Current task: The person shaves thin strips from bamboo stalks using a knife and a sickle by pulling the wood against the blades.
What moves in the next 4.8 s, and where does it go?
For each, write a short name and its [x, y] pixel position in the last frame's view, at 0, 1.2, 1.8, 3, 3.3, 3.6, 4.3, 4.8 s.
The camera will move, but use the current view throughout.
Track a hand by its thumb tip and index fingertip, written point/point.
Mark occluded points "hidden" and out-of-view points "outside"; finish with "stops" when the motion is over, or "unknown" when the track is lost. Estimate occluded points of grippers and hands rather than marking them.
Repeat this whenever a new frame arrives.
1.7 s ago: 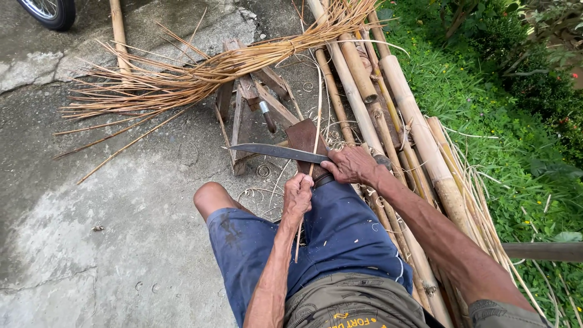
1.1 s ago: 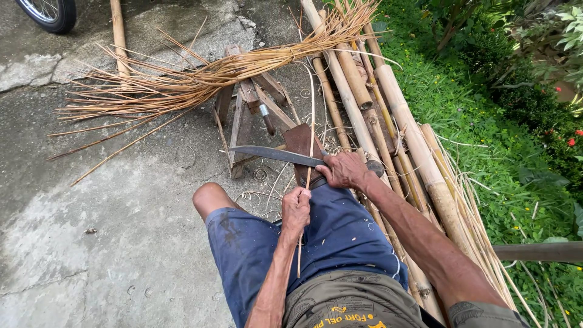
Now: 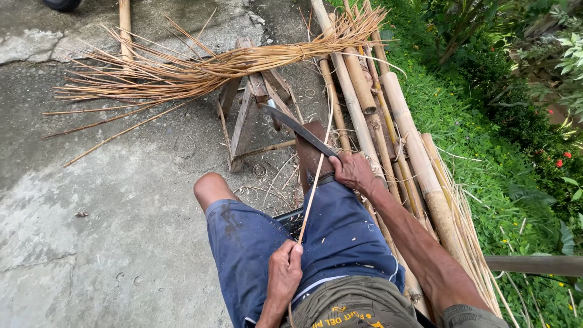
long knife with dark handle: [321, 147] [344, 158] [343, 146] [313, 158] [311, 162] [311, 158] [311, 158] [313, 154]
pale shaved bamboo strip: [308, 210] [30, 265] [277, 204] [298, 203] [301, 213] [301, 220] [305, 209] [300, 238]
left hand: [298, 245]/[299, 253] [24, 317]/[8, 292] [298, 173]/[295, 173] [302, 181]/[306, 194] [311, 174]/[312, 186] [310, 179]/[310, 188] [305, 212]/[302, 221] [296, 247]/[293, 258]
right hand: [332, 157]/[341, 166] [349, 156]/[346, 172] [353, 167]/[354, 173] [326, 166]/[337, 166] [323, 169]/[338, 166] [321, 166]/[335, 167] stops

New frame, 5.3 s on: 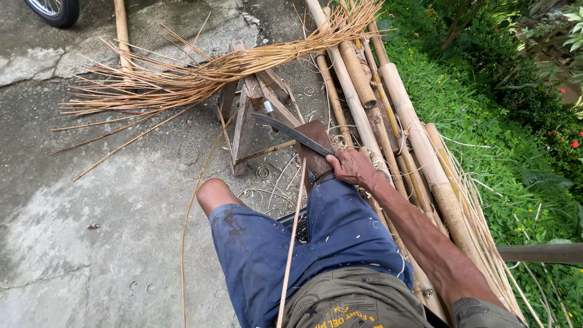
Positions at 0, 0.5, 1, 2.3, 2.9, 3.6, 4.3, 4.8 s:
long knife with dark handle: [317, 148] [346, 140] [313, 154] [312, 151] [311, 152] [326, 146] [314, 266] [321, 261]
pale shaved bamboo strip: [289, 264] [299, 227] [302, 225] [302, 235] [294, 270] [219, 284] [118, 96] [366, 152]
left hand: [273, 307]/[274, 313] [305, 189]/[305, 198] [311, 182]/[311, 196] [300, 246]/[296, 258] [292, 279]/[290, 289] [210, 297]/[214, 302] [112, 114]/[122, 112] [353, 157]/[352, 145]
right hand: [329, 156]/[339, 164] [349, 145]/[349, 158] [322, 162]/[335, 162] [323, 160]/[333, 158] [323, 160]/[336, 163] [336, 156]/[348, 161] [329, 269]/[339, 254] [304, 238]/[312, 225]

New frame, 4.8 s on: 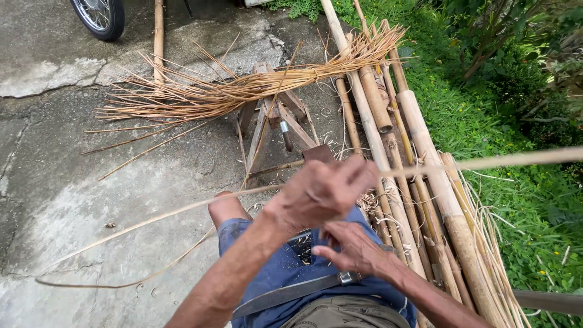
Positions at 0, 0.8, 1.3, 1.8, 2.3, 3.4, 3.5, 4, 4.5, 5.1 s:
curved sickle: [281, 118] [281, 118] [281, 118] [281, 118] [281, 118] [281, 118] [281, 118] [281, 118] [281, 118] [281, 133]
pale shaved bamboo strip: [381, 174] [420, 144] [400, 207] [470, 289] outside [484, 285] [491, 282] hidden hidden hidden
left hand: [367, 178]/[367, 166] [233, 179]/[248, 172] [224, 135]/[223, 126] [457, 185]/[482, 170] [414, 244]/[410, 244] [468, 232]/[459, 232] [467, 232]/[459, 232] [433, 290]/[438, 292] [324, 277]/[326, 273] [262, 192]/[263, 189]
right hand: [315, 253]/[324, 242] [501, 173]/[470, 177] unknown

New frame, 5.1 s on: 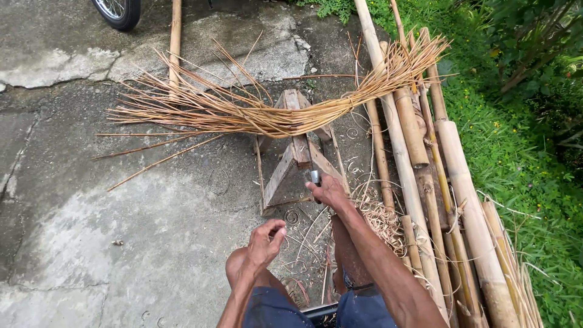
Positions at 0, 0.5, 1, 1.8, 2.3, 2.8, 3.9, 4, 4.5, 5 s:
curved sickle: [312, 165] [311, 168] [311, 165] [312, 163] [312, 163] [312, 163] [310, 160] [310, 156] [310, 167] [341, 168]
thin golden bamboo stalk: hidden hidden [295, 142] [248, 321] outside outside [287, 318] [288, 322] [287, 324] outside
left hand: [284, 230]/[286, 225] [275, 156]/[271, 138] [288, 149]/[285, 147] unknown
right hand: [307, 186]/[317, 187] [308, 191]/[316, 189] [308, 188]/[313, 190] [310, 179]/[306, 189] [333, 166]/[323, 169] [300, 249]/[291, 256] [306, 180]/[313, 179] [305, 176]/[311, 177] [303, 183]/[307, 186] [320, 195]/[324, 195]

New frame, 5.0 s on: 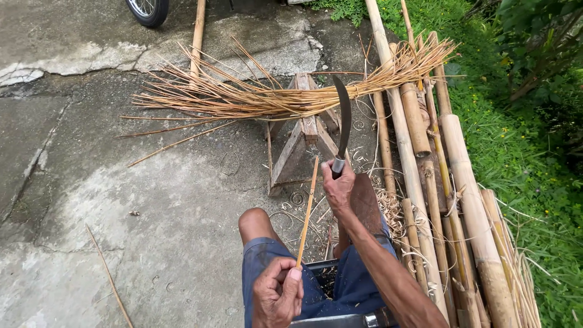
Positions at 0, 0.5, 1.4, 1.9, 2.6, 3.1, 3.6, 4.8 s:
curved sickle: [344, 138] [414, 167] [418, 180] [355, 235] [365, 228] [352, 222] [403, 183] [433, 143]
thin golden bamboo stalk: [299, 265] [345, 258] [364, 249] [341, 277] [343, 278] [330, 280] [335, 281] [342, 274]
left hand: [296, 271]/[300, 268] [343, 261]/[347, 254] [367, 260]/[363, 245] [353, 243]/[359, 234] [352, 255]/[359, 249] [340, 251]/[348, 234] [346, 252]/[352, 229] [354, 255]/[360, 259]
right hand: [325, 164]/[329, 165] [396, 190]/[380, 186] [391, 201]/[380, 205] [383, 232]/[375, 214] [381, 235]/[375, 216] [375, 222]/[369, 204] [389, 194]/[379, 194] [401, 158]/[394, 169]

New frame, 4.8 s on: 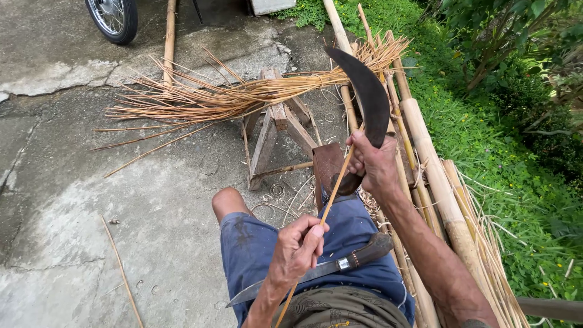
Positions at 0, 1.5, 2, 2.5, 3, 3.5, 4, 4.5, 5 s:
curved sickle: [376, 118] [323, 194] [340, 185] [313, 214] [349, 170] [322, 199] [314, 202] [320, 211] [357, 134]
thin golden bamboo stalk: [312, 246] [305, 277] [298, 275] [308, 278] [297, 277] [296, 267] [293, 270] [303, 267] [305, 240]
left hand: [322, 226]/[328, 230] [310, 228]/[315, 233] [302, 225]/[305, 207] [312, 226]/[318, 236] [303, 216]/[307, 201] [296, 202]/[290, 179] [296, 192]/[296, 183] [256, 167]/[262, 172] [298, 247]/[310, 241]
right hand: [353, 136]/[350, 147] [348, 185]/[334, 168] [354, 185]/[348, 183] [339, 210]/[336, 195] [343, 181]/[334, 176] [303, 209]/[303, 214] [297, 220]/[302, 222] [303, 232]/[308, 232] [332, 151]/[336, 155]

